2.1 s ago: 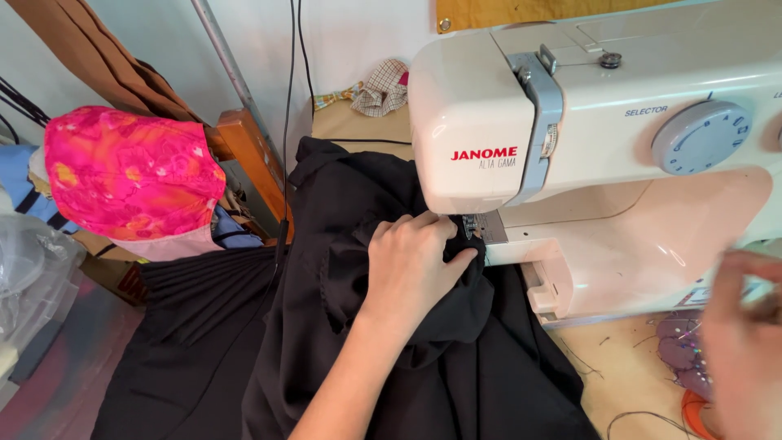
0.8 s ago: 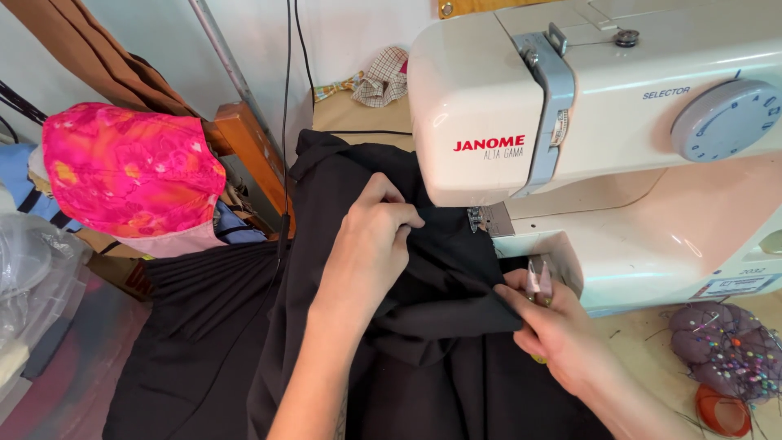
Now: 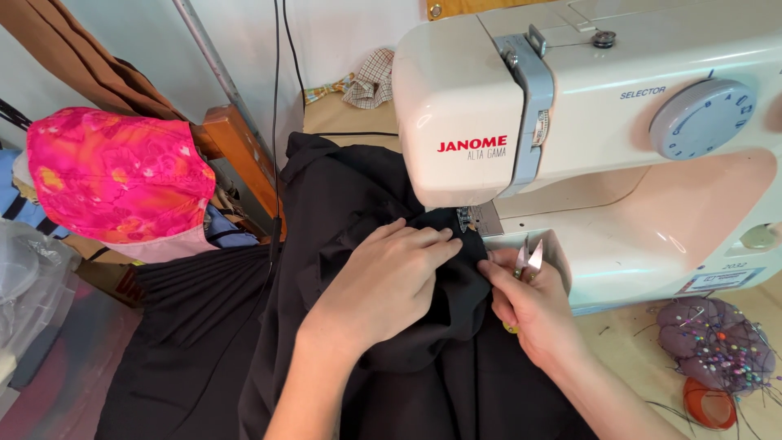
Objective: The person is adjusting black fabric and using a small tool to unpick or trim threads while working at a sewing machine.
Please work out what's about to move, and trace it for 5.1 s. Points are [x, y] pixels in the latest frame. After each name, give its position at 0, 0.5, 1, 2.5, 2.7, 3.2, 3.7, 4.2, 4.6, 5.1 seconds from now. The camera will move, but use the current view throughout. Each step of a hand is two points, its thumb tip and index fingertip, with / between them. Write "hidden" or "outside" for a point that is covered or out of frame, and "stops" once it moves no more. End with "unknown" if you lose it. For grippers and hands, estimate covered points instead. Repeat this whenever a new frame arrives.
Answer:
yellow-handled thread snips: [523, 276] [519, 287] [517, 288] [516, 283] [512, 285] stops
left hand: [421, 266]/[459, 243] [453, 253]/[454, 241] [446, 245]/[451, 234] [438, 268]/[434, 266] [408, 256]/[409, 268] [359, 234]/[381, 245] [414, 264]/[427, 270] [401, 252]/[417, 258] [405, 238]/[417, 239] [395, 233]/[420, 236]
right hand: [484, 264]/[488, 270] [482, 272]/[483, 284] [480, 274]/[483, 287] [479, 271]/[488, 278] [477, 270]/[482, 282] [479, 286]/[479, 280] [472, 280]/[482, 290] [474, 277]/[496, 303] [475, 273]/[499, 298] [478, 271]/[479, 285]

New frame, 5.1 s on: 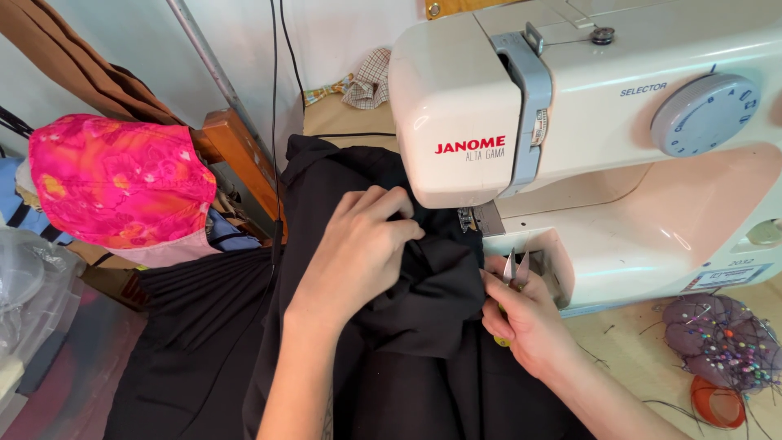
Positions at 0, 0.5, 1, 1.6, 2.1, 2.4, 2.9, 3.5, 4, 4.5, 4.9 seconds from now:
yellow-handled thread snips: [512, 288] [506, 300] [508, 300] [509, 299] [508, 297] [508, 295] [508, 296] [505, 301] stops
left hand: [395, 236]/[420, 238] [428, 269]/[450, 270] [415, 263]/[426, 278] [415, 254]/[422, 260] [410, 244]/[418, 252] [409, 234]/[419, 240] [403, 251]/[437, 254] [422, 262]/[436, 275] [429, 283]/[444, 270] [433, 291]/[448, 284] [433, 269]/[438, 280]
right hand: [479, 273]/[480, 286] [471, 287]/[499, 306] [477, 291]/[502, 308] [475, 286]/[497, 308] [477, 286]/[497, 304] [479, 277]/[490, 301] [478, 278]/[490, 301] [474, 290]/[496, 304] [473, 292]/[499, 309] [477, 295]/[482, 294] [472, 295]/[498, 307]

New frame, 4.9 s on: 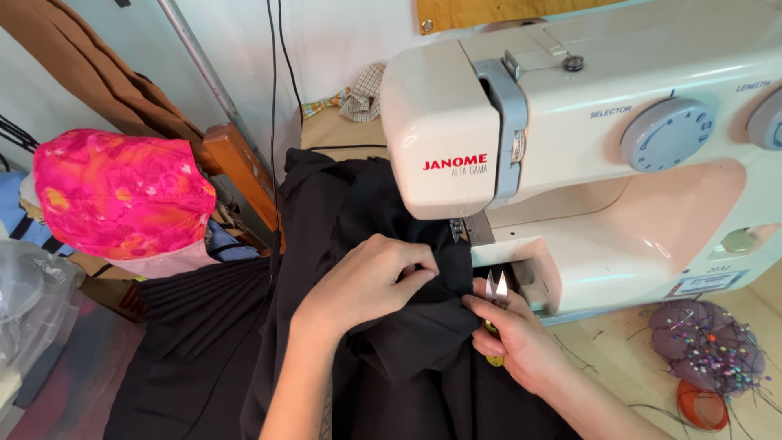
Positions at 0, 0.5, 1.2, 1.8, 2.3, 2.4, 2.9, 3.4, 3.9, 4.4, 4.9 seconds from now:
left hand: [424, 274]/[429, 285] [434, 271]/[441, 252] [433, 261]/[442, 236] [431, 245]/[438, 224] [440, 270]/[440, 233] [434, 276]/[441, 236] [417, 259]/[430, 227] [417, 248]/[426, 228] [414, 262]/[433, 236] [395, 235]/[417, 221] [417, 230]/[419, 231]
right hand: [463, 300]/[488, 311] [465, 296]/[487, 307] [471, 288]/[470, 295] [471, 287]/[479, 298] [463, 292]/[469, 304] [462, 292]/[474, 308] [466, 291]/[489, 313] [466, 284]/[491, 316] [472, 284]/[492, 315] [466, 288]/[499, 314] [462, 292]/[495, 316]

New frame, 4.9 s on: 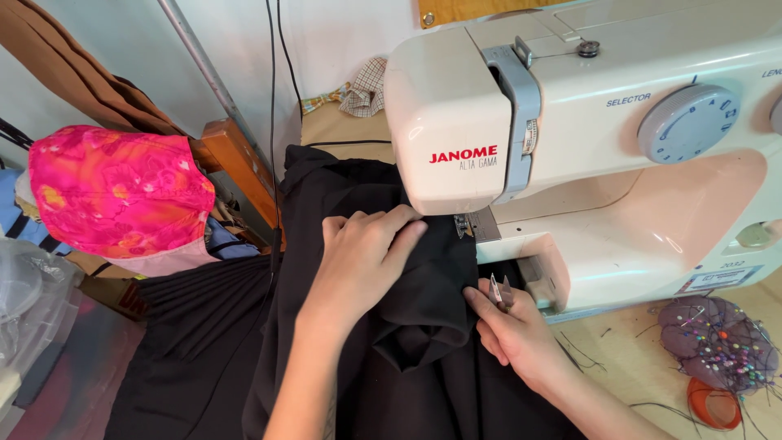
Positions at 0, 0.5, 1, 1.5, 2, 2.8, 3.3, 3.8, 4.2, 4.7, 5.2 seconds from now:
black fabric garment: [395, 317] [395, 317] [394, 316] [392, 317] [393, 316] [392, 317] [391, 326] [377, 332] [372, 329] stops
yellow-handled thread snips: [501, 301] [503, 299] [501, 294] [508, 293] [502, 293] [498, 294] [511, 295] [521, 299] [505, 328] [510, 319] [515, 310]
left hand: [421, 228]/[423, 229] [416, 251]/[416, 229] [411, 243]/[416, 220] [410, 241]/[424, 218] [409, 235]/[423, 215] [409, 224]/[409, 206] [414, 260]/[406, 258] [461, 325]/[474, 273] [439, 325]/[443, 262] [432, 327]/[439, 265] [438, 330]/[446, 269]
right hand: [466, 290]/[500, 314] [470, 290]/[482, 302] [472, 283]/[494, 313] [480, 281]/[504, 311] [476, 281]/[505, 312] [473, 285]/[484, 311] [480, 299]/[474, 304] [482, 287]/[492, 300] [504, 309]/[477, 322] [464, 323]/[460, 337] [457, 322]/[458, 342]

